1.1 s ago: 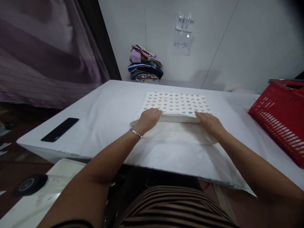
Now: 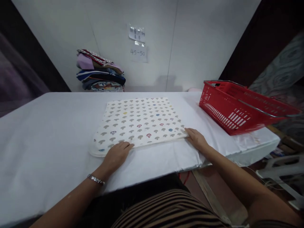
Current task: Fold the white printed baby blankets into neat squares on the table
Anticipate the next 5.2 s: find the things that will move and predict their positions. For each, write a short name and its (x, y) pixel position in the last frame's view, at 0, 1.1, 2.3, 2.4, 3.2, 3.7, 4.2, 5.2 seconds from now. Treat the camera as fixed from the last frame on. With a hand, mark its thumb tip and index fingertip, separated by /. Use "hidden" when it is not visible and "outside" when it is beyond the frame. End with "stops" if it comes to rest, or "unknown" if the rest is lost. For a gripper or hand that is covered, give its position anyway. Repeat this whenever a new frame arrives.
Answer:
white mushroom-print baby blanket: (140, 120) (139, 119) (141, 117) (143, 115) (137, 84) (135, 76) (138, 104) (141, 123)
left hand: (127, 150)/(133, 147) (127, 150)/(133, 146) (111, 141)/(118, 137) (110, 131)/(117, 128) (79, 48)/(84, 43) (86, 27)/(86, 30) (108, 121)/(115, 119) (116, 160)/(120, 158)
right hand: (188, 137)/(184, 130) (186, 136)/(190, 138) (184, 127)/(183, 126) (181, 121)/(180, 121) unknown

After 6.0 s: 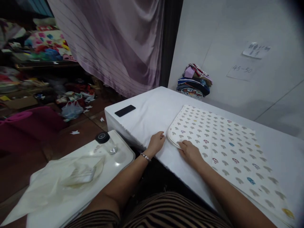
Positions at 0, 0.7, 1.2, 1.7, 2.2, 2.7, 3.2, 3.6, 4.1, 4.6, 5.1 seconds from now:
left hand: (165, 138)/(165, 133) (171, 138)/(170, 135) (170, 139)/(170, 138) (171, 138)/(171, 137) (170, 139)/(171, 137) (172, 137)/(171, 135) (170, 137)/(170, 135) (171, 135)/(170, 135) (172, 136)/(170, 135) (170, 137)/(169, 134) (167, 138)/(167, 133)
right hand: (180, 148)/(178, 145) (174, 138)/(171, 139) (174, 137)/(172, 138) (178, 136)/(174, 136) (172, 140)/(170, 138) (177, 137)/(172, 137) (174, 140)/(171, 140) (173, 141)/(170, 142) (173, 139)/(171, 144) (172, 140)/(170, 142) (173, 146)/(171, 142)

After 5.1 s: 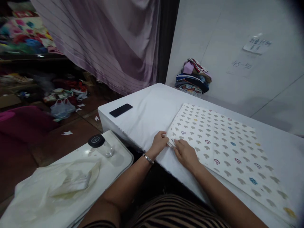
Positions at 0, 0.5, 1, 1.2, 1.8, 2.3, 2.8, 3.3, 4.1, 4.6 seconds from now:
white mushroom-print baby blanket: (221, 141) (212, 137) (205, 133) (206, 133) (211, 134) stops
left hand: (167, 140)/(167, 134) (166, 137)/(166, 130) (167, 137)/(166, 129) (168, 137)/(167, 130) (181, 139)/(184, 134) (197, 146)/(199, 141) (200, 143)/(200, 146) (197, 146)/(198, 139) (194, 124)/(191, 119) (199, 114)/(196, 110)
right hand: (175, 148)/(172, 143) (177, 151)/(173, 148) (271, 201)/(260, 192) outside/(303, 217) (235, 168)/(227, 161) (223, 157)/(219, 147) (225, 151)/(219, 151) (226, 155)/(222, 147) (230, 140)/(229, 136) (228, 126)/(229, 124)

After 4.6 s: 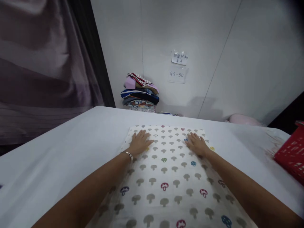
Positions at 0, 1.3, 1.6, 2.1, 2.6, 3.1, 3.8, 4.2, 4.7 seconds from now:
left hand: (152, 141)/(149, 134) (141, 157)/(140, 145) (137, 175)/(137, 159) (140, 216)/(142, 195) outside outside outside outside outside
right hand: (187, 142)/(187, 137) (205, 161)/(204, 151) (214, 178)/(211, 164) (239, 226)/(224, 203) outside outside outside/(207, 226) outside outside

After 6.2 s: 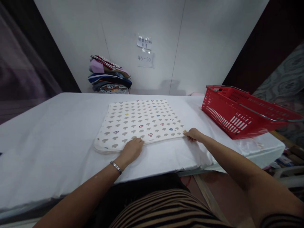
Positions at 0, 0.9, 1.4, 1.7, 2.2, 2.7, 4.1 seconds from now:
white mushroom-print baby blanket: (141, 120) (148, 124) (147, 123) stops
left hand: (139, 145)/(142, 147) (142, 150)/(144, 150) (109, 154)/(115, 150) (101, 156)/(109, 150) (98, 158)/(107, 155) (102, 158)/(108, 153) (113, 158)/(114, 157)

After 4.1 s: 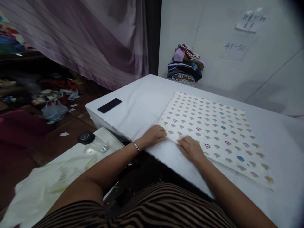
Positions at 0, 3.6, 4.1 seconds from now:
white mushroom-print baby blanket: (209, 125) (201, 126) (201, 129)
left hand: (166, 138)/(166, 137) (172, 95)/(172, 96) (174, 94)/(171, 96)

